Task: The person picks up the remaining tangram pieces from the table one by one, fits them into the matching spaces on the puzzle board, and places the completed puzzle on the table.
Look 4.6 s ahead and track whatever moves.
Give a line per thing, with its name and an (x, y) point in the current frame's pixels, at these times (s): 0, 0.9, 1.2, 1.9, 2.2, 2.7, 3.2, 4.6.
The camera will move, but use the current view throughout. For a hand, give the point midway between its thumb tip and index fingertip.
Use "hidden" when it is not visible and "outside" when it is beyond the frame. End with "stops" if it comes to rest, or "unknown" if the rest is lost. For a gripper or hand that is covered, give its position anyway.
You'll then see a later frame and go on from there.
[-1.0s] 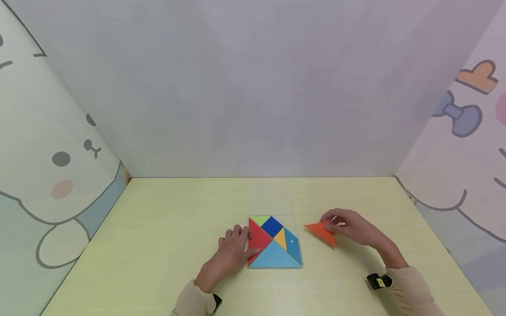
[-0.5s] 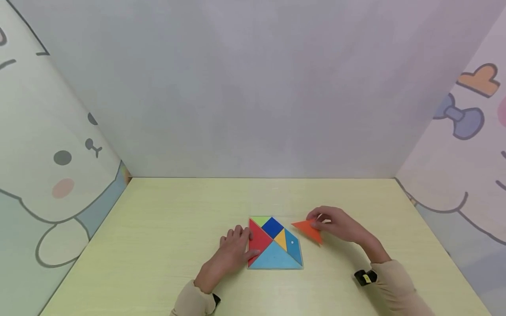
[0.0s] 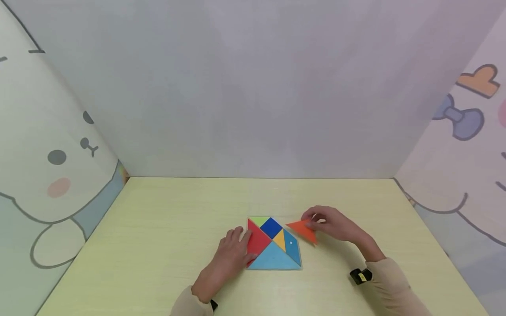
orange triangle tangram piece: (304, 230) (297, 224) (293, 224) (290, 223) stops
right hand: (307, 227) (300, 222) (296, 222) (292, 221) (290, 221) (290, 222) (289, 223) (292, 229)

